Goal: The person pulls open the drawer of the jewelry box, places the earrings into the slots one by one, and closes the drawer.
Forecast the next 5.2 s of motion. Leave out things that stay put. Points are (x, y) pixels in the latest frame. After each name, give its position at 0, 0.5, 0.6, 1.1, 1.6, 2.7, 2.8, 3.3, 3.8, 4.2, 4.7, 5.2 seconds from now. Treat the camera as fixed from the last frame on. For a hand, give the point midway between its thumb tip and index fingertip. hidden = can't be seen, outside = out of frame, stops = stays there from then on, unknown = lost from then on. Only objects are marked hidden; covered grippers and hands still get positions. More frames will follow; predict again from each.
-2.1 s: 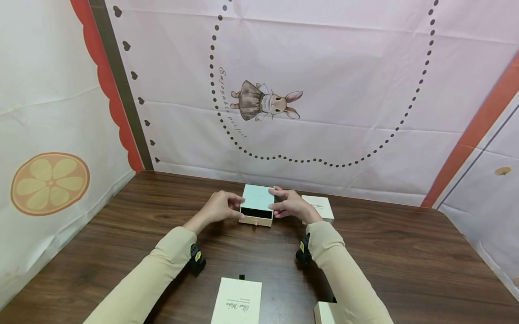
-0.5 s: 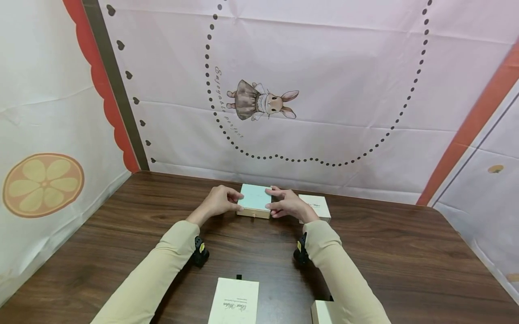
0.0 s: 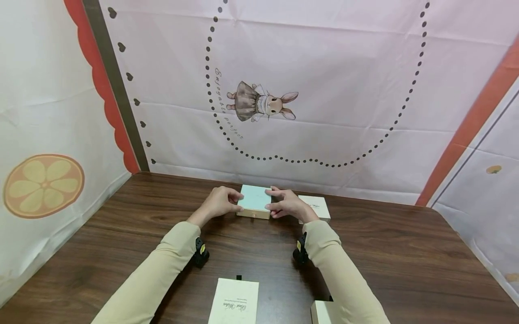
left hand: (241, 205) (252, 196) (257, 196) (276, 194) (289, 194) (303, 203) stops
right hand: (262, 199) (278, 188) (283, 188) (303, 191) (318, 202) (320, 226) (319, 226) (313, 226) (314, 229) (316, 230) stops

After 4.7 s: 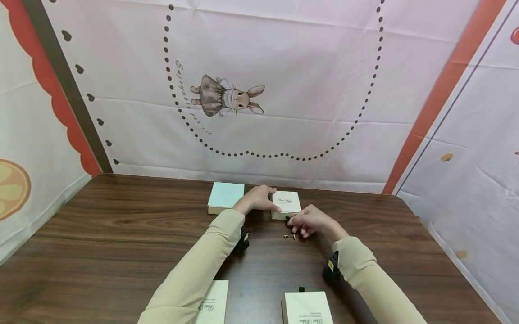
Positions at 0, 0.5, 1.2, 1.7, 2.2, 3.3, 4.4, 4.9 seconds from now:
small stud earring: (294, 237) (294, 237) (294, 237) (294, 237) (294, 237) (294, 237) (292, 249) (296, 247)
right hand: (287, 226) (288, 227) (289, 232) (290, 237) (291, 241) (290, 246) (293, 249) (295, 248)

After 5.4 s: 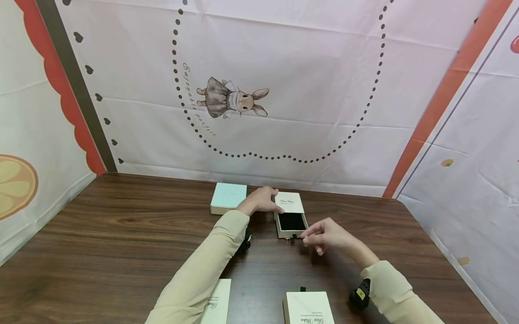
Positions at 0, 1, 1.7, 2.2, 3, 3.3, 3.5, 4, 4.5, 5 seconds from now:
small stud earring: (302, 238) (305, 226) (301, 223) (299, 221) (294, 217) stops
right hand: (299, 241) (303, 226) (299, 224) (296, 222) (294, 218) stops

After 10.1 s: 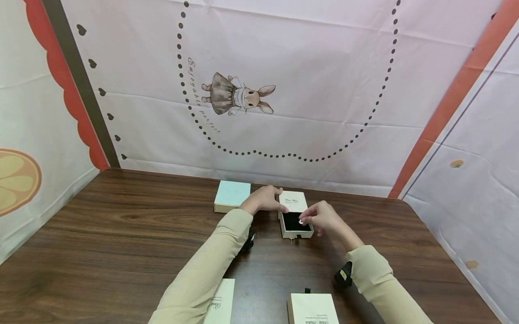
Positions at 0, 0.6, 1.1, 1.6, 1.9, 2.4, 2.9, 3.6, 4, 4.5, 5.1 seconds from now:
small stud earring: (301, 221) (301, 222) (301, 220) (302, 219) (303, 220) (293, 221) (288, 221) stops
right hand: (299, 222) (299, 223) (299, 221) (300, 219) (300, 220) (290, 221) (286, 221) (290, 221) (296, 232) (294, 239) (290, 241)

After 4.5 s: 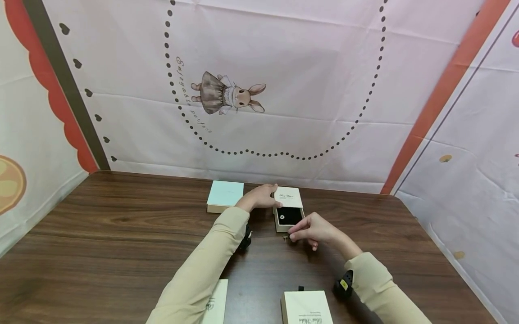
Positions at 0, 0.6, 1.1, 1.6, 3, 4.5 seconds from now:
small stud earring: (285, 238) (285, 238) (288, 238) (296, 234) (301, 217) (293, 216)
right hand: (287, 237) (283, 240) (285, 240) (293, 237) (298, 219) (290, 219)

